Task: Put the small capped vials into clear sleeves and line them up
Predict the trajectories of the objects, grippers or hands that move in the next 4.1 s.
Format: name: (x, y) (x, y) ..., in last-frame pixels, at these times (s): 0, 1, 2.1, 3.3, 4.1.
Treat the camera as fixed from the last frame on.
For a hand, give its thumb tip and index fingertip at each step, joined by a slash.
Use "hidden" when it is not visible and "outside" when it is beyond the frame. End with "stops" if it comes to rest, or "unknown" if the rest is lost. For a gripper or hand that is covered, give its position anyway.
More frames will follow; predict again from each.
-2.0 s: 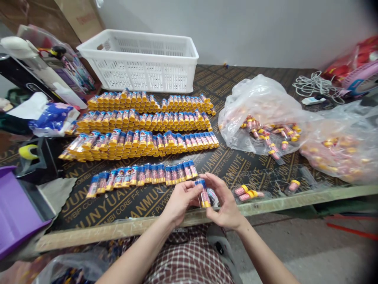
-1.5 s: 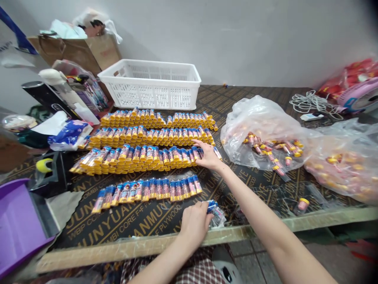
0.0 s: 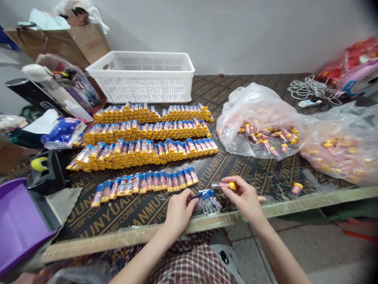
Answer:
pink vial with yellow cap: (225, 185) (204, 191) (198, 203) hidden hidden
clear sleeve with blue top: (197, 196) (181, 185) (199, 199) hidden hidden
left hand: (196, 199)/(196, 201) (181, 175)/(179, 179) (204, 196)/(202, 195) (188, 200)/(184, 205) (191, 202)/(188, 200)
right hand: (222, 186)/(221, 183) (213, 205)/(212, 192) (208, 214)/(201, 183) (242, 134)/(247, 124) (259, 142)/(263, 140)

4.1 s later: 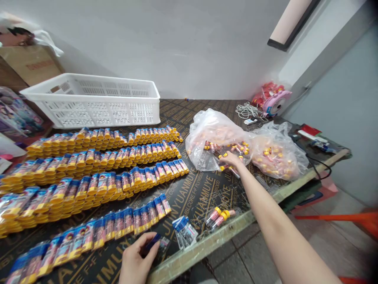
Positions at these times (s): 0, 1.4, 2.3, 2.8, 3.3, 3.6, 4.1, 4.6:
pink vial with yellow cap: hidden (179, 222) (170, 230) (164, 232) (172, 245) (172, 244) (185, 170) (181, 167)
clear sleeve with blue top: (158, 241) (151, 220) (151, 219) (158, 226) (171, 240) (171, 239) (184, 168) (180, 165)
left hand: (161, 241)/(159, 238) (147, 214)/(150, 219) (144, 215)/(145, 222) (157, 220)/(156, 214) (174, 238)/(173, 236) (175, 239)/(173, 237) (181, 233)/(179, 226) (182, 228)/(180, 224)
right hand: (221, 158)/(224, 155) (185, 233)/(180, 226) (178, 242)/(169, 236) (177, 242)/(167, 232) (181, 258)/(169, 222) (181, 258)/(171, 219) (187, 178)/(181, 157) (187, 170)/(182, 151)

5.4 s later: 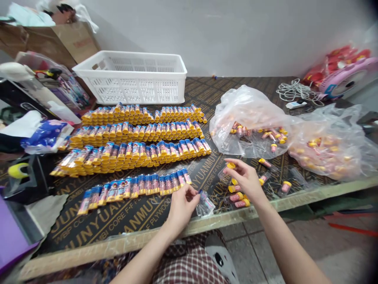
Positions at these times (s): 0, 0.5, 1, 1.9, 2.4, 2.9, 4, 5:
pink vial with yellow cap: (229, 168) (205, 188) (192, 196) (197, 207) (197, 205) (213, 141) hidden hidden
clear sleeve with blue top: (196, 196) (176, 185) (179, 187) (196, 204) (196, 202) (212, 139) hidden hidden
pink vial with yellow cap: (266, 163) (266, 163) (266, 163) (266, 163) (266, 163) (266, 163) (247, 163) (212, 186)
clear sleeve with blue top: hidden hidden hidden hidden hidden hidden (197, 196) (184, 184)
left hand: (199, 195)/(195, 198) (177, 179)/(176, 180) (175, 177)/(176, 184) (201, 204)/(200, 201) (202, 202)/(200, 199) (200, 199)/(198, 193) (195, 199)/(193, 203) (187, 187)/(181, 186)
right hand: (226, 168)/(225, 161) (212, 201)/(211, 190) (202, 207)/(198, 198) (204, 220)/(199, 187) (204, 218)/(199, 185) (211, 150)/(209, 129) (242, 163)/(245, 151) (219, 198)/(216, 189)

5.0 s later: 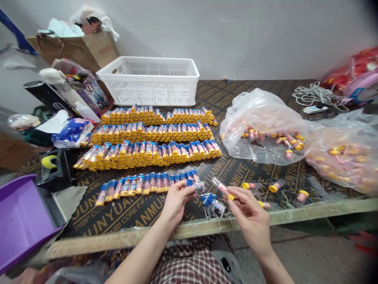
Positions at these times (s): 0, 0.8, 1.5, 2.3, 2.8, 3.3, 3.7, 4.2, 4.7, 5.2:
pink vial with yellow cap: (223, 189) (204, 196) (207, 207) (217, 173) (213, 145) hidden hidden hidden hidden hidden
clear sleeve with blue top: (194, 185) (194, 188) (207, 204) (217, 170) (212, 144) hidden hidden hidden hidden hidden
pink vial with yellow cap: (250, 185) (250, 185) (250, 185) (250, 185) (250, 185) (248, 187) (245, 180) (215, 187) (207, 191) (200, 200)
clear sleeve with blue top: hidden hidden hidden hidden hidden (206, 197) (205, 198) (189, 180) (190, 183) (198, 194)
left hand: (198, 187)/(192, 186) (189, 178)/(189, 183) (213, 205)/(212, 201) (211, 198)/(208, 198) (207, 202)/(205, 204) (205, 200)/(205, 202) (202, 202)/(203, 204) (191, 182)/(188, 184) (188, 179)/(188, 185) (201, 189)/(200, 189)
right hand: (230, 201)/(227, 192) (216, 210)/(208, 198) (214, 221)/(209, 186) (219, 183)/(220, 155) (210, 153)/(204, 132) (252, 187)/(241, 181) (247, 183)/(236, 173) (223, 198)/(222, 190) (216, 205)/(214, 195) (211, 210)/(207, 192)

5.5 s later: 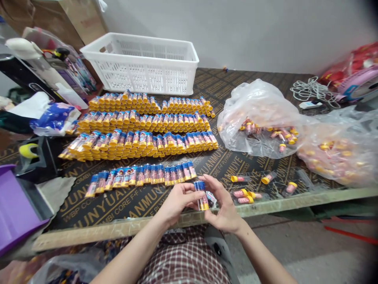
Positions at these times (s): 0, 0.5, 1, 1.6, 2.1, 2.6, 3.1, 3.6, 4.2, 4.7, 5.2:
pink vial with yellow cap: (201, 196) (201, 196) (189, 142) hidden hidden hidden hidden hidden hidden hidden hidden
clear sleeve with blue top: (201, 193) (202, 192) (193, 141) hidden hidden hidden hidden hidden hidden hidden hidden
pink vial with yellow cap: (239, 179) (239, 179) (239, 179) (239, 179) (243, 175) (224, 183) (215, 184) (203, 193) (209, 200) (208, 158) (191, 136)
clear sleeve with blue top: hidden hidden hidden (200, 189) (200, 189) (192, 176) (188, 178) (197, 186) (205, 196) (207, 156) (190, 136)
left hand: (206, 194)/(205, 194) (207, 194)/(204, 194) (197, 186)/(197, 190) (200, 193)/(199, 195) (198, 192)/(198, 194) (194, 176)/(187, 174) (185, 171)/(185, 176) (199, 181)/(196, 175) (211, 197)/(207, 193) (206, 192)/(203, 192) (199, 193)/(199, 195)
right hand: (208, 208)/(205, 177) (208, 209)/(207, 175) (196, 152)/(192, 127) (234, 162)/(229, 150) (236, 177)/(228, 165) (226, 194)/(225, 186) (219, 199)/(219, 189) (210, 202)/(206, 188) (211, 211)/(210, 180) (210, 169)/(212, 141) (190, 145)/(186, 122)

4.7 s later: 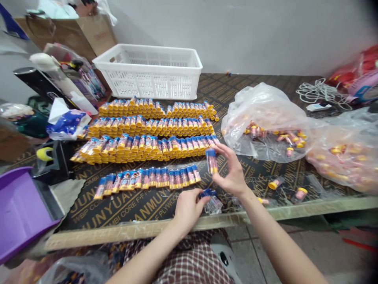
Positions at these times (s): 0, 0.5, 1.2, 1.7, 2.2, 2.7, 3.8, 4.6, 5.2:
pink vial with yellow cap: (212, 163) (195, 142) hidden hidden hidden hidden hidden hidden hidden
clear sleeve with blue top: (211, 160) (194, 141) hidden hidden hidden hidden hidden hidden hidden
pink vial with yellow cap: (275, 184) (275, 184) (272, 180) (219, 186) (207, 195) (209, 203) (208, 140) hidden hidden
clear sleeve with blue top: hidden (206, 193) (204, 188) (193, 181) (195, 184) (207, 200) (207, 139) hidden hidden
pink vial with yellow cap: (301, 193) (301, 193) (301, 193) (301, 193) (301, 193) (301, 193) (301, 193) (299, 188) (215, 186)
clear sleeve with blue top: hidden hidden hidden hidden hidden hidden (205, 196) (206, 192) (189, 181)
left hand: (211, 197)/(208, 196) (203, 198)/(203, 200) (208, 193)/(201, 187) (192, 177)/(191, 184) (196, 179)/(194, 177) (212, 198)/(212, 199) (206, 202)/(203, 199) (207, 196)/(202, 188) (186, 174)/(186, 180)
right hand: (214, 173)/(216, 145) (194, 150)/(190, 127) (271, 182)/(267, 179) (225, 197)/(222, 186) (217, 202)/(210, 197) (215, 214)/(210, 182) (206, 149)/(203, 126) (291, 186)/(295, 183) (222, 196)/(220, 187)

